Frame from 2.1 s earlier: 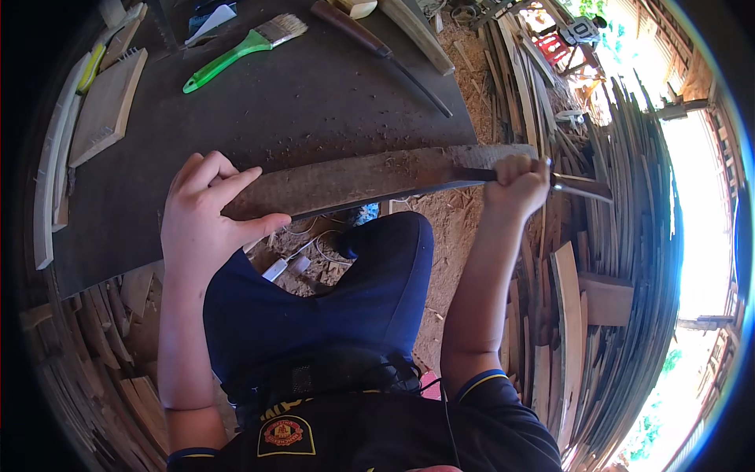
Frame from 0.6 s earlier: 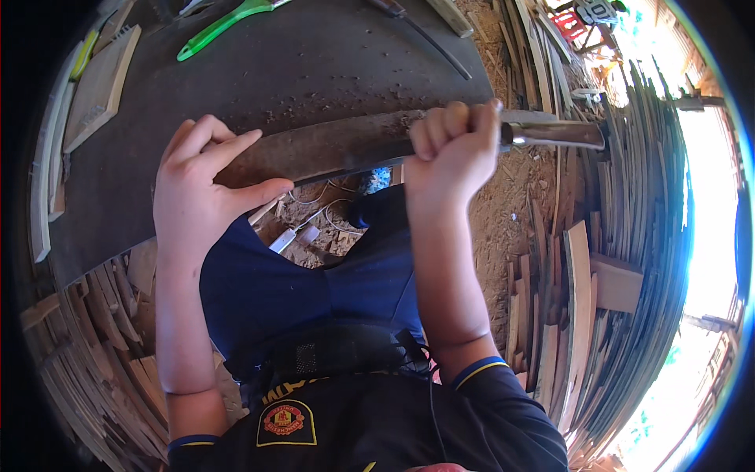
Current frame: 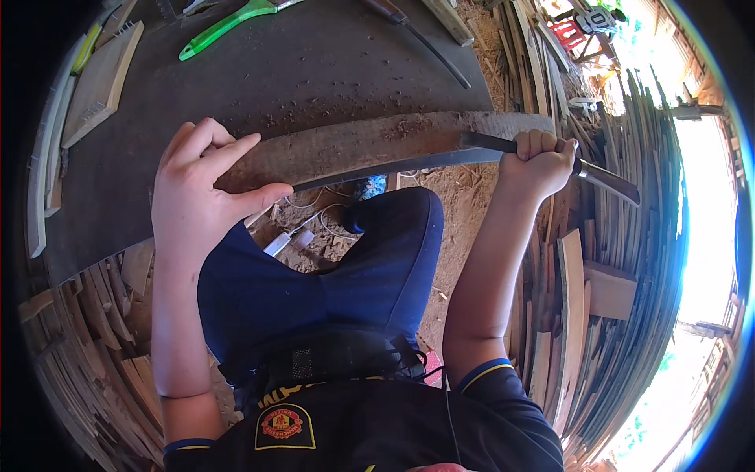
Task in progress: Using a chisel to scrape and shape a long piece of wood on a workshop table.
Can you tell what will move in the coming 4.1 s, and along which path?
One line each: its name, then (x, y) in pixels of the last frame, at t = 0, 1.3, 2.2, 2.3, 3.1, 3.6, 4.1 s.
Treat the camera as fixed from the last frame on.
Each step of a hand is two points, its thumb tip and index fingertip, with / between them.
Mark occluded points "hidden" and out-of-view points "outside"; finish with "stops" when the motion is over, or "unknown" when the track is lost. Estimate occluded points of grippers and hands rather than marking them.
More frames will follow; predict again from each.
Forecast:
long curved piece of wood: (383, 142) (378, 151) (360, 152) (362, 153) (322, 148) (319, 148) (309, 156)
flat chisel with wooden handle: (559, 159) (546, 143) (496, 124) (536, 143) (519, 142) (483, 124) (464, 123)
left hand: (277, 190)/(255, 137) (277, 190)/(255, 140) (279, 190)/(258, 138) (285, 190)/(266, 132) (204, 232)/(174, 184) (203, 234)/(174, 184) (235, 228)/(204, 179)
right hand: (575, 143)/(557, 153) (556, 122)/(539, 135) (518, 95)/(490, 120) (542, 112)/(522, 135) (538, 120)/(517, 135) (509, 98)/(481, 125) (488, 89)/(466, 122)

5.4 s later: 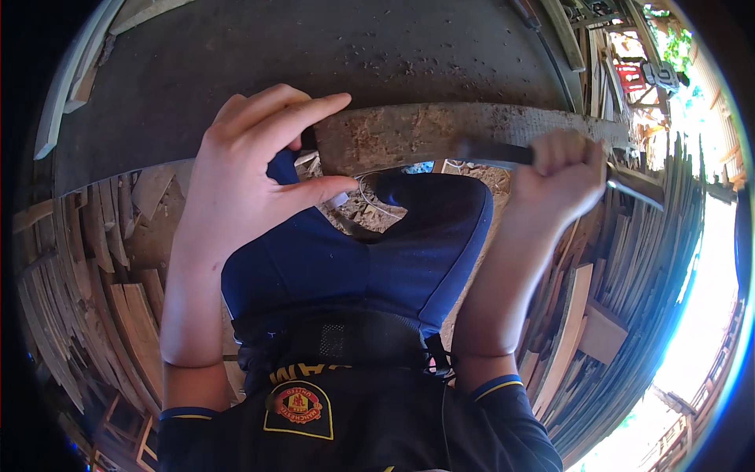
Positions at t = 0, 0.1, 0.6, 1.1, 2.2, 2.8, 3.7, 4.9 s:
long curved piece of wood: (484, 126) (474, 125) (469, 121) (467, 119) (520, 129) (497, 105) (483, 99) (501, 128)
flat chisel with wooden handle: (580, 166) (561, 154) (560, 142) (564, 134) (506, 218) (474, 229) (484, 212) (618, 229)
left hand: (336, 185)/(345, 97) (332, 187)/(337, 99) (325, 188)/(331, 100) (320, 191)/(327, 102) (309, 142)/(321, 83) (292, 112)/(286, 55) (278, 110)/(273, 65) (337, 162)/(293, 90)
right hand: (604, 143)/(581, 165) (589, 124)/(562, 145) (592, 110)/(560, 137) (594, 102)/(562, 122) (494, 195)/(483, 186) (470, 217)/(462, 216) (469, 202)/(475, 190) (639, 219)/(611, 232)

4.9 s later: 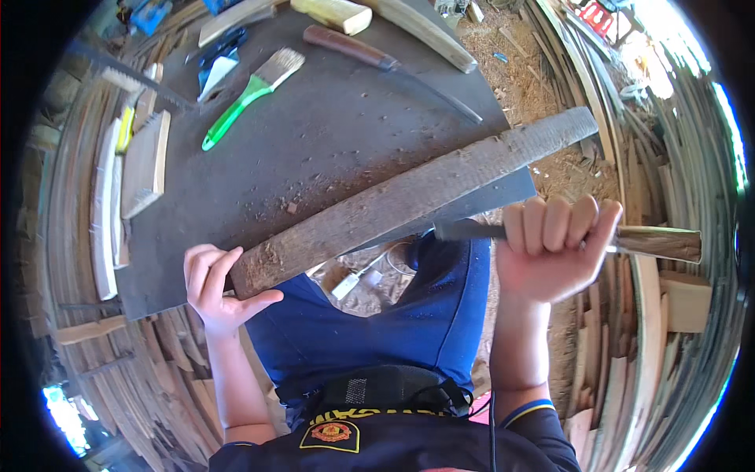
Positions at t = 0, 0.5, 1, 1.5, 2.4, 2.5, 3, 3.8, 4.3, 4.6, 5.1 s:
long curved piece of wood: (419, 192) (393, 217) (378, 213) (374, 220) (348, 225) (347, 225) (332, 230) (344, 222) (360, 218) stops
flat chisel with wooden handle: (584, 236) (523, 181) (549, 160) (510, 172) (551, 199) (548, 188) (491, 203) (453, 212) (488, 212) (467, 209) (478, 211)
left hand: (280, 287)/(234, 251) (286, 291)/(244, 258) (281, 288)/(239, 252) (280, 282)/(242, 247) (282, 286)/(245, 243) (274, 291)/(242, 244) (267, 300)/(233, 238) (286, 292)/(258, 231) (300, 289)/(273, 226) stops
right hand: (614, 205)/(572, 247) (547, 133)/(515, 187) (573, 117)/(551, 169) (537, 126)/(502, 177) (582, 151)/(552, 210) (575, 143)/(549, 200) (515, 150)/(485, 215) (476, 155)/(453, 219) (506, 158)/(480, 217) (492, 155)/(465, 216) (496, 161)/(470, 215)

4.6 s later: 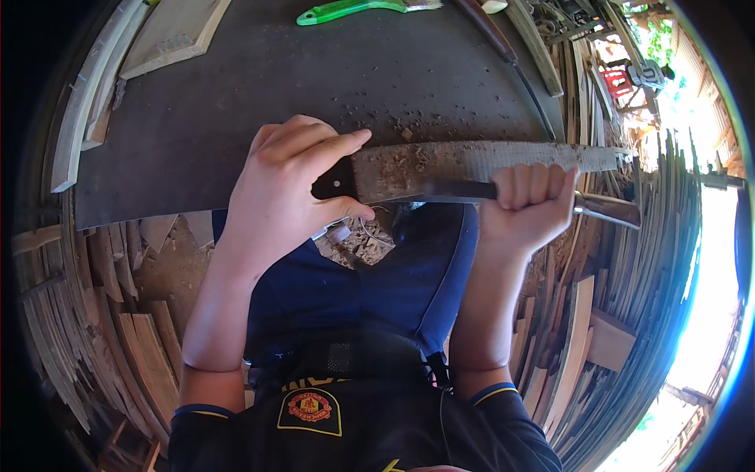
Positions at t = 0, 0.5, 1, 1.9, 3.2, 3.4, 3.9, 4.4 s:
long curved piece of wood: (484, 164) (493, 167) (482, 158) (473, 153) (490, 165) (476, 165) (450, 169) (457, 168)
flat chisel with wooden handle: (549, 198) (551, 202) (534, 196) (512, 190) (589, 197) (545, 165) (530, 158) (538, 163)
left hand: (357, 216)/(365, 137) (362, 220)/(370, 140) (361, 218)/(368, 137) (362, 215)/(367, 139) (368, 212)/(378, 121) (357, 212)/(367, 125) stops
right hand: (580, 170)/(550, 203) (575, 174)/(549, 203) (568, 167)/(539, 202) (554, 161)/(521, 198) (610, 176)/(587, 200) (575, 141)/(548, 172) (558, 124)/(529, 159) (569, 135)/(539, 170)

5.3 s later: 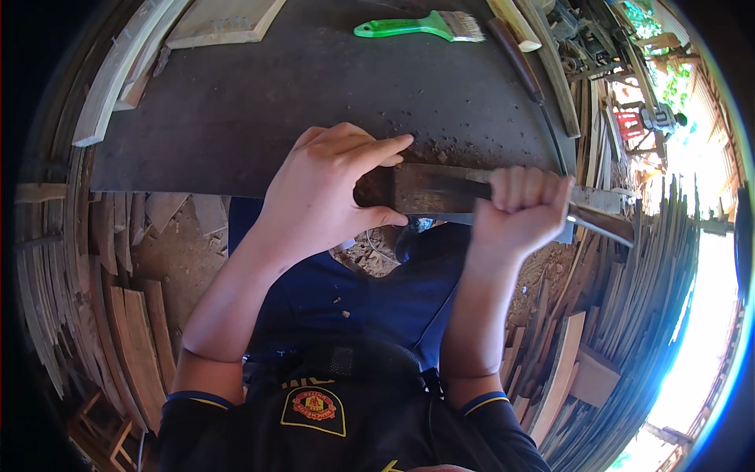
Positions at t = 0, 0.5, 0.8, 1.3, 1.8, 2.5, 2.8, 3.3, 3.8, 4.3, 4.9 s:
long curved piece of wood: (478, 194) (474, 195) (456, 192) (505, 187) (497, 185) (500, 192) (494, 187) (497, 190) (511, 194) (497, 188) (483, 186)
flat chisel with wooden handle: (545, 203) (549, 200) (531, 187) (558, 215) (545, 222) (554, 224) (542, 219) (547, 224) (561, 234) (556, 212) (542, 210)
right hand: (575, 177)/(543, 204) (576, 170)/(546, 199) (567, 159)/(533, 190) (587, 194)/(561, 220) (575, 196)/(542, 227) (585, 202)/(555, 229) (572, 192)/(542, 220) (578, 196)/(542, 222) (594, 215)/(563, 239) (588, 188)/(553, 212) (574, 184)/(540, 207)

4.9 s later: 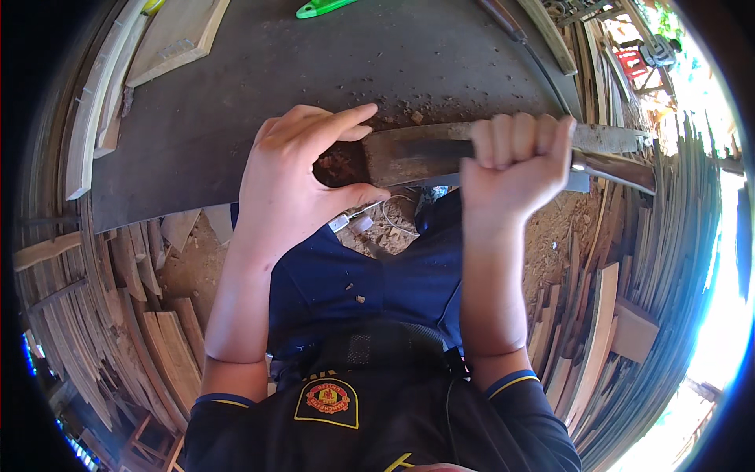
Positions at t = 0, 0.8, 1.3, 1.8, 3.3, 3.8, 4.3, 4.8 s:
long curved piece of wood: (466, 139) (514, 101) (526, 100) (525, 106) (442, 43) outside outside outside
flat chisel with wooden handle: (543, 156) (634, 182) (615, 171) (604, 194) (636, 159) (562, 5) outside outside
left hand: (375, 195)/(375, 108) (281, 94)/(321, 22) (283, 48)/(309, 8) (283, 54)/(298, 30) (203, 68)/(198, 37) (279, 18)/(264, 2) (317, 29)/(295, 24) (324, 0)/outside
right hand: (575, 121)/(539, 153) (605, 207)/(618, 194) (596, 210)/(612, 191) (601, 223)/(603, 219) (628, 142)/(625, 142) (562, 32)/(569, 32) outside outside

